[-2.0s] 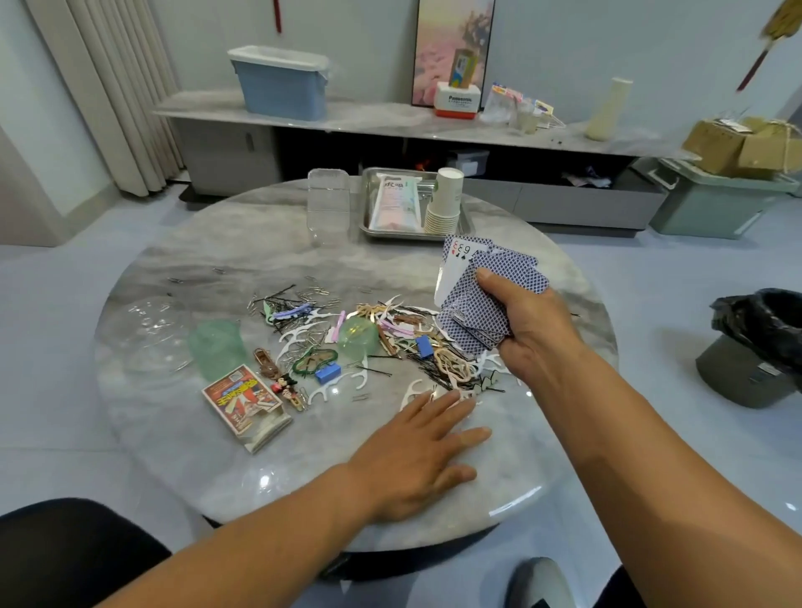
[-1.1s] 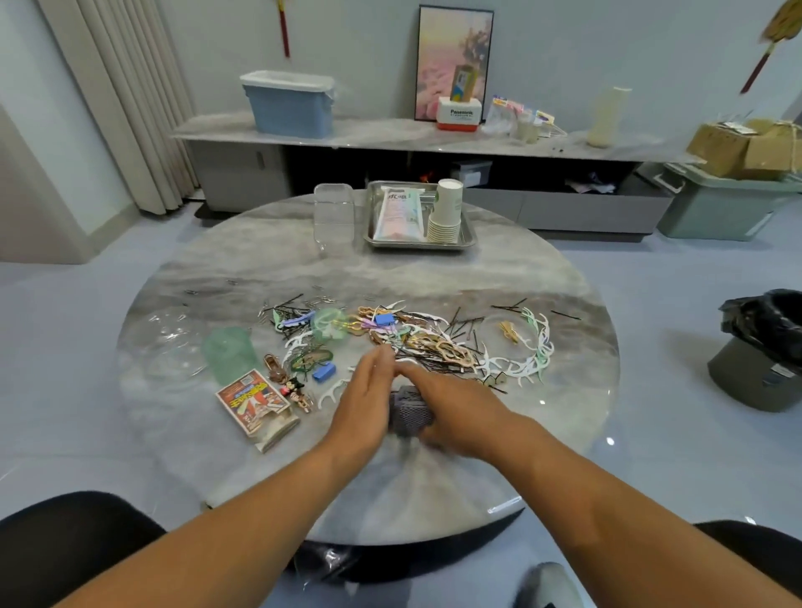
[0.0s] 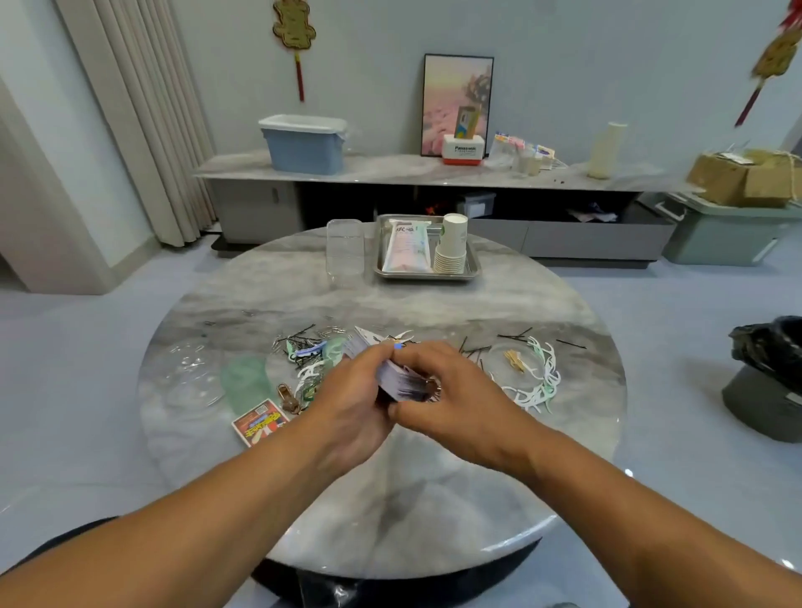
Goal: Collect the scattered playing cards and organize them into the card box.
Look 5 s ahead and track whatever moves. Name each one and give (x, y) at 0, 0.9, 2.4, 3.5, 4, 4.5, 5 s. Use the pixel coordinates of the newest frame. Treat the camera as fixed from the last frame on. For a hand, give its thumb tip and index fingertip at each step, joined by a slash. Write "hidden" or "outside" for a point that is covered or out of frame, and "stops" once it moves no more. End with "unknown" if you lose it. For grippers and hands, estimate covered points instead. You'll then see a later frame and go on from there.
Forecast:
deck of blue-backed playing cards: (393, 374) (358, 424) (361, 432) (371, 443) (357, 439) (364, 443) (374, 448)
three of clubs card: hidden (389, 401) (411, 467) (411, 467) (411, 467) (411, 467) hidden
left hand: (393, 350)/(411, 354) (382, 433)/(382, 405) (372, 416)/(369, 403) (392, 431)/(388, 396) (369, 423)/(365, 396) (372, 431)/(376, 422) (401, 428)/(390, 418)
right hand: (392, 404)/(380, 378) (395, 421)/(392, 417) (417, 407)/(410, 413) (403, 427)/(412, 432) (439, 460)/(451, 442) (435, 437)/(449, 421) (394, 429)/(408, 430)

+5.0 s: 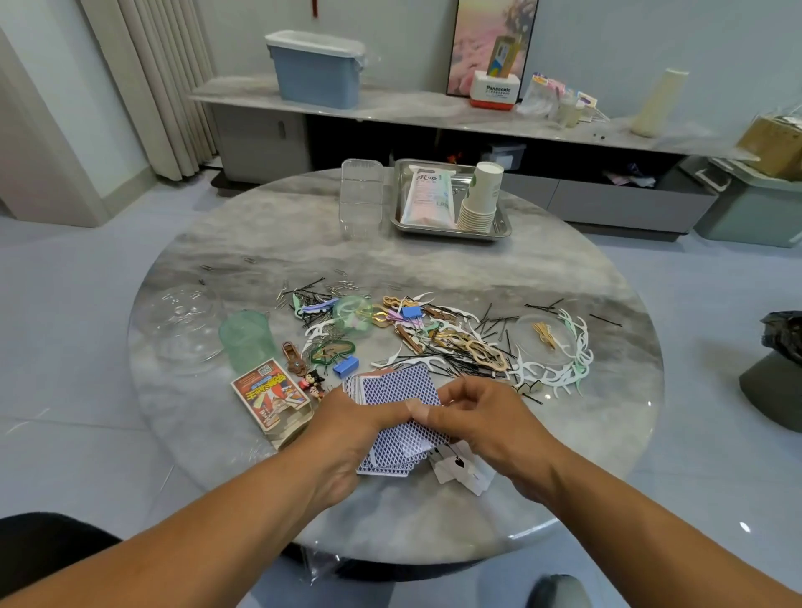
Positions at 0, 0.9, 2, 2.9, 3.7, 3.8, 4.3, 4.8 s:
deck of blue-backed playing cards: (391, 424) (370, 409) (387, 417) (400, 402) (359, 384) (360, 384) (398, 404) (400, 401)
left hand: (423, 405)/(409, 390) (390, 396)/(377, 384) (400, 399)/(392, 380) (418, 401)/(400, 362) (360, 363)/(345, 352) (362, 364)/(346, 353) (414, 384)/(404, 371) (416, 389)/(408, 357)
right hand: (416, 406)/(430, 407) (460, 405)/(475, 406) (458, 405)/(465, 411) (426, 404)/(437, 412) (494, 364)/(485, 370) (470, 405)/(460, 397) (416, 406)/(421, 406) (428, 405)/(426, 407)

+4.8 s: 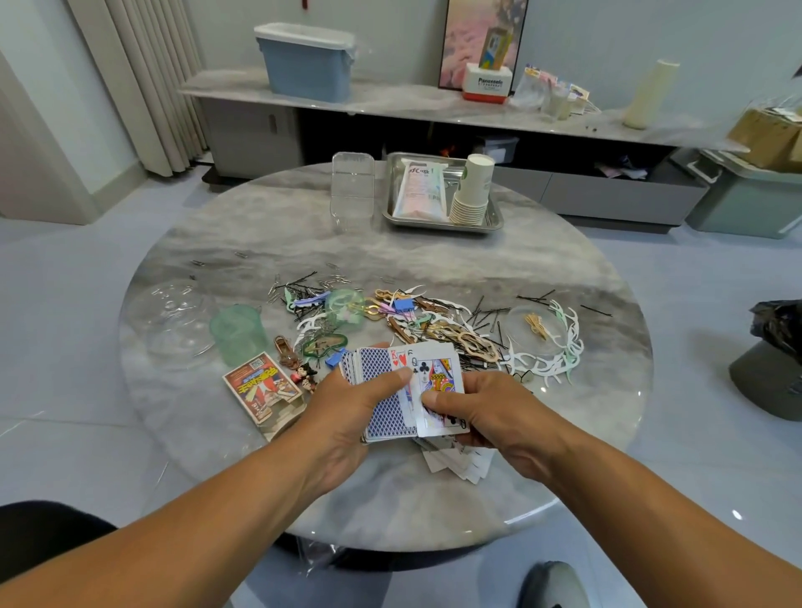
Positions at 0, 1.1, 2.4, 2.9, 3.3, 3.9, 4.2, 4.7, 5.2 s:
deck of blue-backed playing cards: (391, 392) (394, 392) (395, 393) (387, 391) (383, 392) (377, 390) (380, 388) (361, 388) (389, 390)
left hand: (406, 380)/(399, 349) (407, 390)/(387, 348) (414, 397)/(403, 355) (410, 391)/(385, 341) (407, 398)/(389, 337) (408, 384)/(385, 339) (393, 385)/(382, 334) (361, 378)/(367, 362) (408, 385)/(396, 359)
right hand: (419, 395)/(417, 398) (419, 393)/(430, 397) (412, 400)/(418, 401) (415, 399)/(417, 401) (417, 398)/(417, 401) (414, 397)/(414, 402) (420, 392)/(417, 396) (461, 390)/(463, 380) (411, 389)/(426, 399)

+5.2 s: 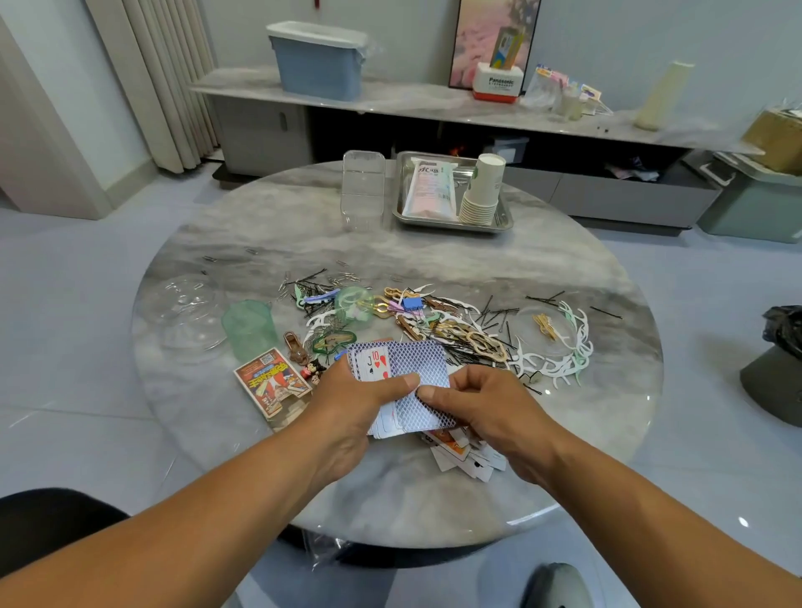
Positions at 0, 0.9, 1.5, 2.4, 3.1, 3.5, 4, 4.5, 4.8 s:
deck of blue-backed playing cards: (399, 387) (397, 381) (393, 381) (368, 375) (400, 388) (410, 386) (398, 383) (394, 380) (380, 377)
left hand: (417, 383)/(405, 356) (404, 368)/(388, 353) (408, 377)/(391, 357) (386, 366)/(367, 347) (418, 368)/(413, 359) (409, 379)/(418, 360) (407, 380)/(414, 355) (409, 378)/(417, 351) (398, 362)/(397, 345)
right hand: (420, 386)/(435, 397) (440, 372)/(427, 379) (434, 377)/(443, 385) (466, 359)/(471, 364) (426, 376)/(441, 366) (431, 382)/(439, 376) (423, 389)/(426, 382) (421, 390)/(424, 385) (437, 377)/(437, 378)

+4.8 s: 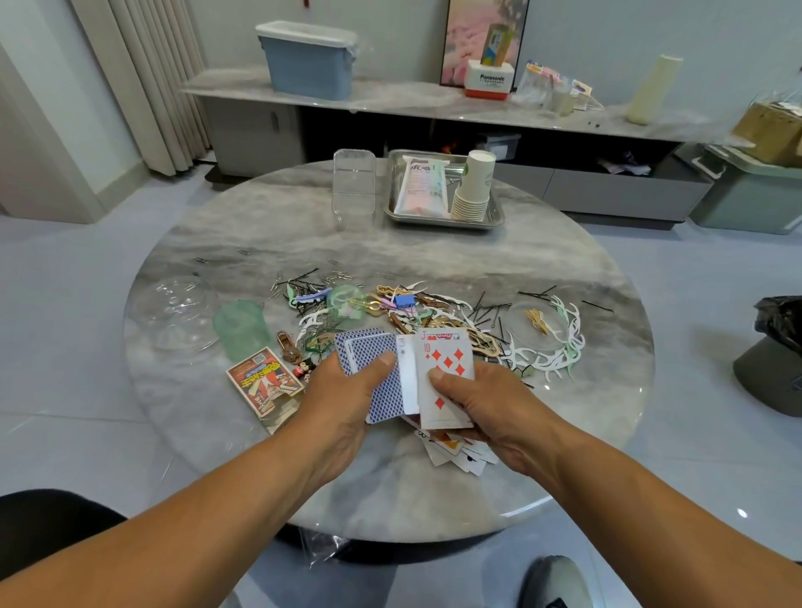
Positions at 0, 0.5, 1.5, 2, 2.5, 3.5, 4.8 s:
deck of blue-backed playing cards: (372, 374) (386, 375) (381, 377) (371, 371) (398, 378) (396, 364) (417, 372)
left hand: (390, 358)/(389, 342) (395, 372)/(391, 348) (397, 360)/(397, 348) (383, 361)/(379, 347) (387, 365)/(400, 357) (400, 351)/(413, 350) (413, 339)/(417, 340)
right hand: (428, 373)/(429, 374) (446, 353)/(445, 364) (419, 367)/(437, 349) (447, 371)/(463, 338) (412, 373)/(422, 366) (405, 371)/(404, 363) (411, 364)/(407, 353)

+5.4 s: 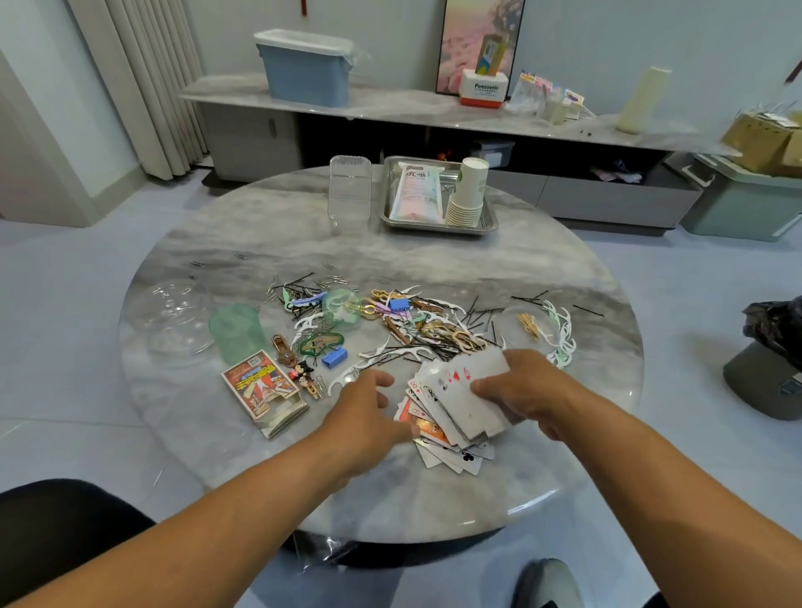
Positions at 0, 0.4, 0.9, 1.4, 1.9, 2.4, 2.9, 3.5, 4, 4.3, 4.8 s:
deck of blue-backed playing cards: (466, 394) (441, 418) (431, 415) (422, 358) (420, 401) (413, 400) (416, 387) (434, 390) (424, 381) (401, 370) (425, 378)
left hand: (423, 423)/(395, 378) (431, 459)/(404, 378) (433, 457)/(403, 379) (415, 436)/(385, 341) (426, 456)/(393, 338) (429, 456)/(389, 339) (443, 392)/(416, 342) (431, 372)/(433, 384) (372, 350)/(394, 370) (368, 357)/(414, 375) (413, 357)/(426, 370)
right hand: (470, 387)/(480, 370) (434, 431)/(474, 387) (422, 441)/(452, 396) (430, 391)/(443, 360) (414, 418)/(436, 408) (404, 411)/(423, 388) (430, 413)/(431, 353) (452, 371)/(446, 380) (401, 371)/(419, 350) (389, 376)/(410, 376) (426, 394)/(422, 382)

